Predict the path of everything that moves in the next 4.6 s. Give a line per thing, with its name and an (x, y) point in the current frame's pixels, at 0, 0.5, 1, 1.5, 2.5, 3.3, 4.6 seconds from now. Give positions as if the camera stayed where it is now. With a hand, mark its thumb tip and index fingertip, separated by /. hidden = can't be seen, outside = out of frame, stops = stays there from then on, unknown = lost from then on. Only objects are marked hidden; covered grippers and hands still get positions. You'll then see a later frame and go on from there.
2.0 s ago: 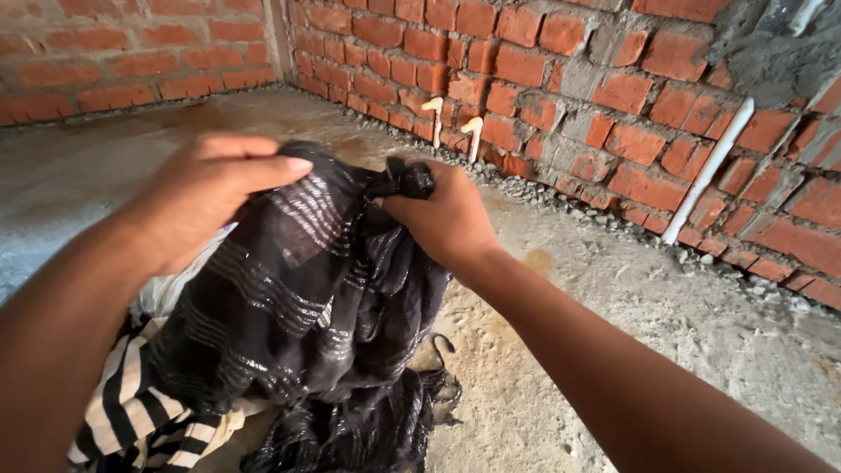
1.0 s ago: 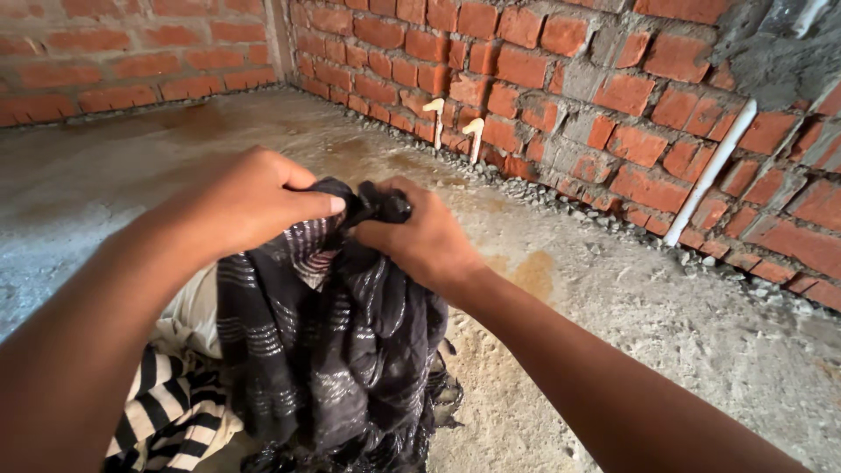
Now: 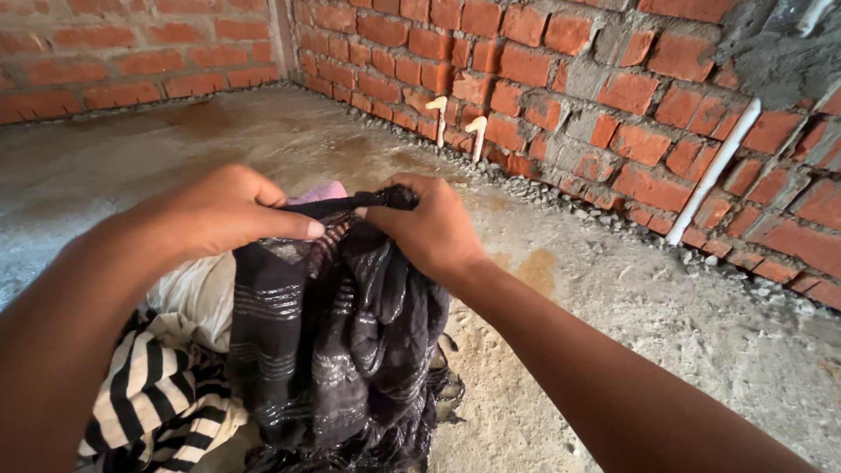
black scarf with silver stripes: (339, 335) (344, 335) (332, 308) (350, 314) (317, 346) (335, 347) (318, 320)
left hand: (317, 232)/(287, 242) (248, 297)/(251, 288) (220, 146)/(214, 142) (237, 141)/(234, 144) (290, 210)/(283, 217) (333, 198)/(335, 214) (315, 161)/(322, 145)
right hand: (364, 215)/(376, 213) (379, 209)/(388, 199) (389, 198)/(397, 178) (389, 206)/(397, 208) (370, 229)/(380, 236) (337, 215)/(349, 224) (322, 176)/(318, 161)

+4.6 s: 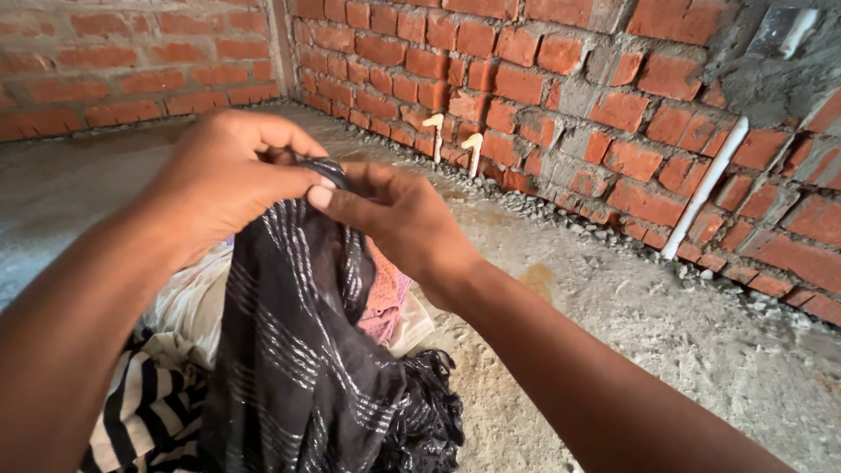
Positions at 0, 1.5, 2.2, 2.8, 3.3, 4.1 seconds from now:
black scarf with silver stripes: (315, 342) (320, 358) (360, 332) (324, 367) (355, 345) (288, 316)
left hand: (313, 185)/(320, 169) (324, 202)/(315, 209) (275, 273)/(278, 303) (339, 184)/(314, 202) (311, 276)/(296, 293) (247, 81)/(231, 114)
right hand: (320, 200)/(316, 185) (327, 218)/(323, 202) (438, 145)/(428, 156) (335, 218)/(329, 196) (404, 160)/(395, 165) (357, 199)/(355, 186)

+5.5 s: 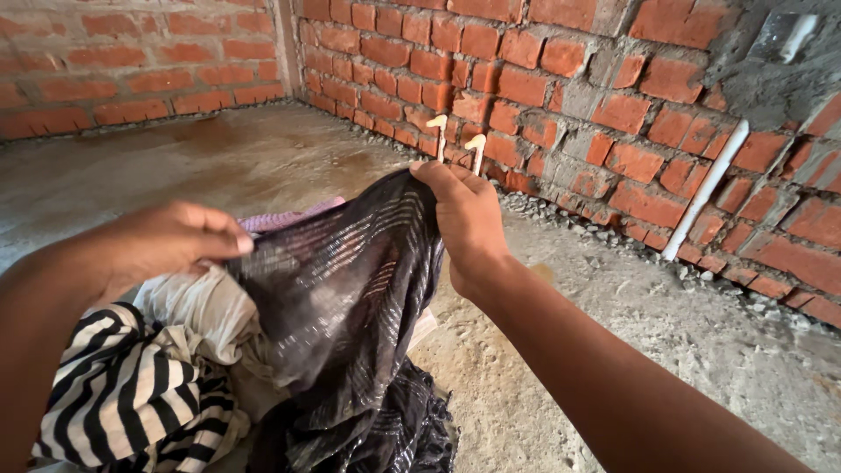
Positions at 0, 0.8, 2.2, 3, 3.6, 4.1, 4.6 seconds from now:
black scarf with silver stripes: (355, 322) (342, 348) (303, 332) (337, 355) (326, 312) (280, 289) (337, 370)
left hand: (249, 251)/(244, 259) (332, 172)/(341, 176) (287, 144)/(292, 150) (302, 304)/(282, 282) (188, 139)/(189, 145) (191, 36)/(194, 58) (356, 259)/(350, 229)
right hand: (420, 168)/(413, 182) (339, 179)/(330, 203) (344, 235)/(344, 241) (371, 187)/(370, 201) (370, 208)/(371, 230) (352, 201)/(356, 232) (345, 236)/(347, 248)

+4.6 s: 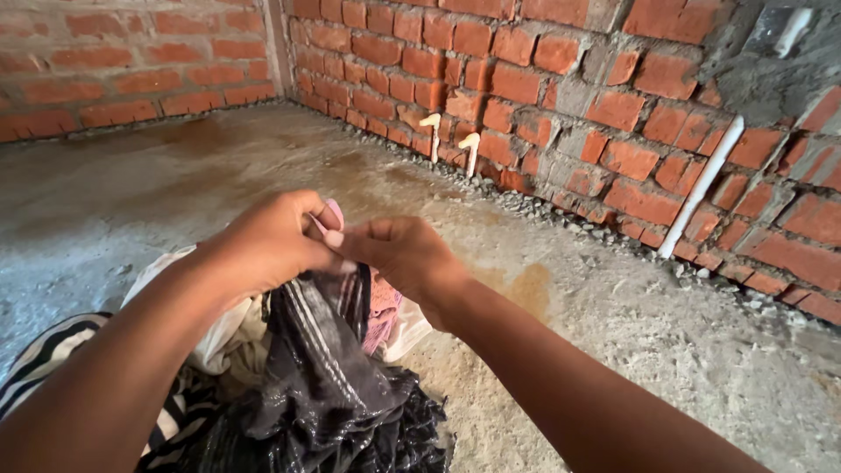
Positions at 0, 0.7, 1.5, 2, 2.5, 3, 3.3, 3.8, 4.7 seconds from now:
black scarf with silver stripes: (328, 381) (331, 357) (335, 356) (349, 372) (327, 358) (336, 359) (337, 360) (329, 356) (324, 352)
left hand: (346, 266)/(340, 236) (305, 245)/(305, 263) (317, 271)/(311, 275) (350, 267)/(340, 261) (332, 220)/(338, 227) (326, 259)/(333, 255) (321, 261)/(321, 267) (329, 239)/(316, 252) (319, 235)/(298, 254)
right hand: (335, 244)/(336, 256) (371, 233)/(350, 222) (372, 204)/(365, 191) (371, 213)/(351, 193) (369, 207)/(347, 204) (357, 223)/(358, 234) (363, 206)/(363, 219) (378, 197)/(374, 198) (364, 201)/(362, 220)

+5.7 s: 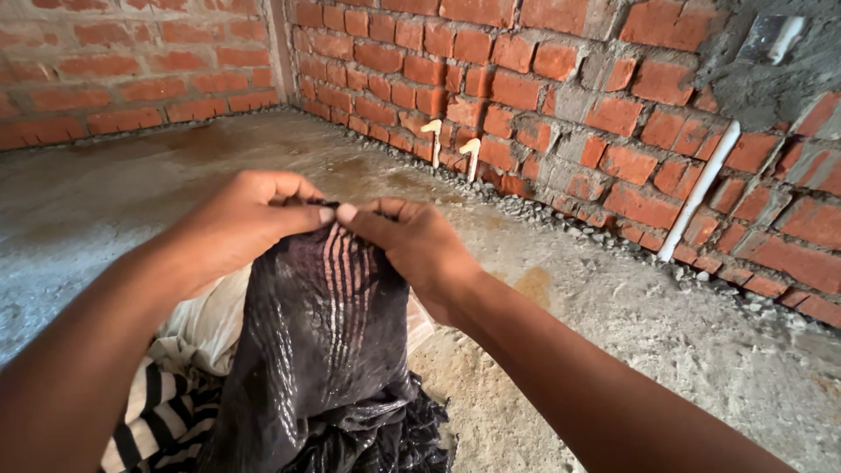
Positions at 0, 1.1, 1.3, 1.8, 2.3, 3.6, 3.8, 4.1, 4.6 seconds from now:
black scarf with silver stripes: (322, 355) (309, 376) (309, 382) (301, 403) (329, 409) (348, 393) (346, 394) (354, 397) (358, 379)
left hand: (328, 216)/(335, 220) (253, 265)/(253, 272) (283, 272)/(279, 279) (333, 280)/(330, 291) (334, 376)/(328, 362) (379, 292)/(372, 285) (369, 309)/(361, 302) (328, 346)/(338, 328) (309, 293)/(298, 302)
right hand: (345, 211)/(340, 229) (356, 252)/(349, 259) (361, 275)/(346, 278) (324, 297)/(312, 295) (405, 321)/(393, 332) (384, 311)/(373, 320) (405, 302)/(392, 311) (425, 294)/(409, 302) (455, 276)/(441, 282)

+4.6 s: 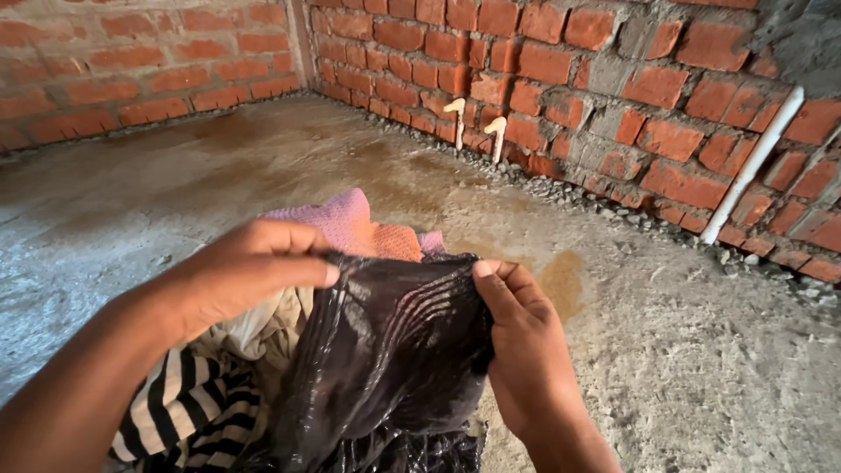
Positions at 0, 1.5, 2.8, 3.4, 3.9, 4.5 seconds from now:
left hand: (334, 279)/(323, 288) (340, 316)/(345, 319) (351, 326)/(352, 326) (316, 261)/(314, 257) (328, 267)/(314, 263) (321, 246)/(309, 256)
right hand: (485, 262)/(469, 268) (482, 274)/(475, 287) (480, 263)/(470, 270) (450, 276)/(442, 284) (451, 275)/(442, 280) (453, 272)/(450, 274)

